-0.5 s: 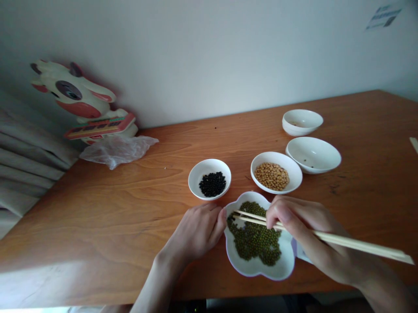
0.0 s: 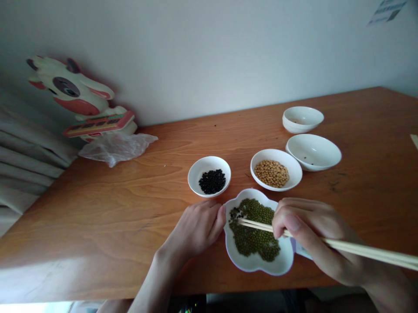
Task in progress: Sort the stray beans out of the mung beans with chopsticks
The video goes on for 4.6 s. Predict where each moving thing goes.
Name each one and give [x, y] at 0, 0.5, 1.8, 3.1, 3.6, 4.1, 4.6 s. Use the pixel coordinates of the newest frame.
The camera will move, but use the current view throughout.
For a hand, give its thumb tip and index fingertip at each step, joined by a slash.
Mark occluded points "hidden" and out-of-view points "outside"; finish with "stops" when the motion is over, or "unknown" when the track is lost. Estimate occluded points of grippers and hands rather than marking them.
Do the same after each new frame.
pair of light wooden chopsticks: [319, 243] [310, 222] [303, 233] [306, 233] [308, 231] [313, 228] [314, 235]
right hand: [279, 219]/[283, 242] [288, 209]/[288, 226] [307, 217]/[291, 239] [313, 215]/[288, 237] [310, 211]/[288, 238] [314, 209]/[291, 232] [319, 219]/[288, 241]

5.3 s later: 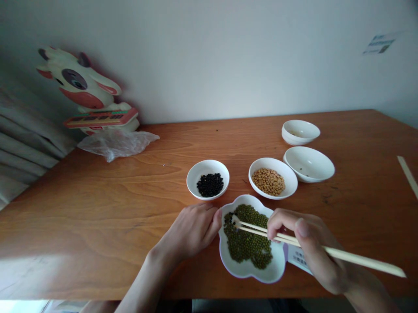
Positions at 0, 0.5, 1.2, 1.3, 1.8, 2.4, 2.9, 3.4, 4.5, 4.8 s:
pair of light wooden chopsticks: [308, 245] [309, 246] [307, 247] [307, 246] [306, 246] [306, 247] [303, 244] [304, 242] [303, 238] [308, 232]
right hand: [294, 227]/[276, 246] [297, 226]/[276, 247] [297, 227]/[275, 246] [296, 228]/[275, 247] [292, 225]/[273, 246] [297, 228]/[272, 245] [289, 224]/[271, 244] [298, 223]/[272, 243] [292, 214]/[269, 240] [335, 211]/[283, 236]

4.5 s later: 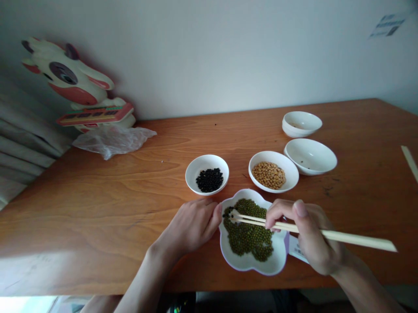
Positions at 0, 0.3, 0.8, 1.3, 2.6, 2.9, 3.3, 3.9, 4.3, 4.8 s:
pair of light wooden chopsticks: [304, 230] [310, 225] [288, 207] [293, 234] [288, 236] [295, 235] [293, 235] [293, 233] [293, 232] [292, 227]
right hand: [293, 207]/[270, 233] [339, 203]/[284, 229] [326, 188]/[258, 205] [296, 212]/[275, 238] [290, 220]/[268, 244] [296, 215]/[271, 240] [294, 213]/[270, 238] [291, 212]/[270, 237] [292, 210]/[269, 236] [291, 198]/[268, 232]

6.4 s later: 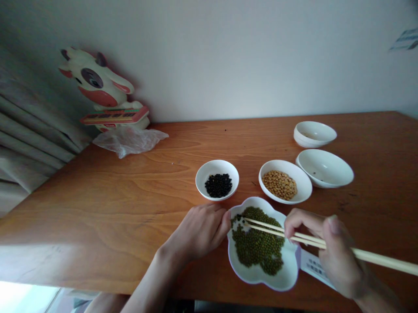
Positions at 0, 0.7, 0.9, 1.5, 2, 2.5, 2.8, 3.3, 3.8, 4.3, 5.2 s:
pair of light wooden chopsticks: [320, 243] [320, 238] [327, 227] [313, 227] [307, 243] [309, 242] [307, 239] [310, 237] [300, 191] [302, 226] [307, 230]
right hand: [328, 220]/[293, 246] [331, 211]/[294, 242] [397, 205]/[311, 232] [378, 199]/[298, 231] [317, 225]/[284, 247] [324, 219]/[282, 245] [316, 214]/[280, 241] [321, 210]/[283, 242] [360, 160]/[276, 197] [315, 208]/[289, 237] [327, 207]/[286, 236]

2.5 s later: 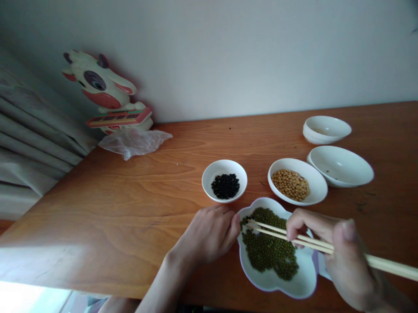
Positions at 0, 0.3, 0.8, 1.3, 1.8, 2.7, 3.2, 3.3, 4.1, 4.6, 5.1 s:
pair of light wooden chopsticks: [329, 249] [327, 245] [330, 244] [321, 194] [322, 232] [326, 235] [323, 232] [322, 232] [328, 237] stops
right hand: [347, 225]/[298, 250] [337, 219]/[294, 246] [344, 215]/[298, 247] [401, 160]/[291, 200] [340, 214]/[305, 242] [351, 211]/[302, 240] [345, 208]/[299, 240] [346, 206]/[301, 240] [357, 207]/[312, 249] [346, 205]/[304, 245] [343, 207]/[304, 248]

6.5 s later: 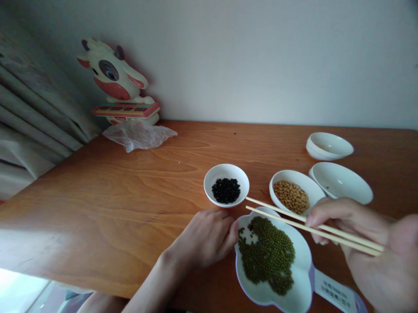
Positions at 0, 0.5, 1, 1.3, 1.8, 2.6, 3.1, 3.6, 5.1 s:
pair of light wooden chopsticks: [334, 235] [338, 254] [333, 255] [334, 257] [333, 255] [330, 253] [337, 253] [334, 252] [338, 254]
right hand: outside/[313, 229] [357, 229]/[315, 260] [341, 238]/[305, 259] [360, 233]/[306, 258] [356, 232]/[303, 257] [348, 230]/[303, 256] [374, 225]/[314, 260] [337, 223]/[305, 255] [339, 223]/[304, 258]

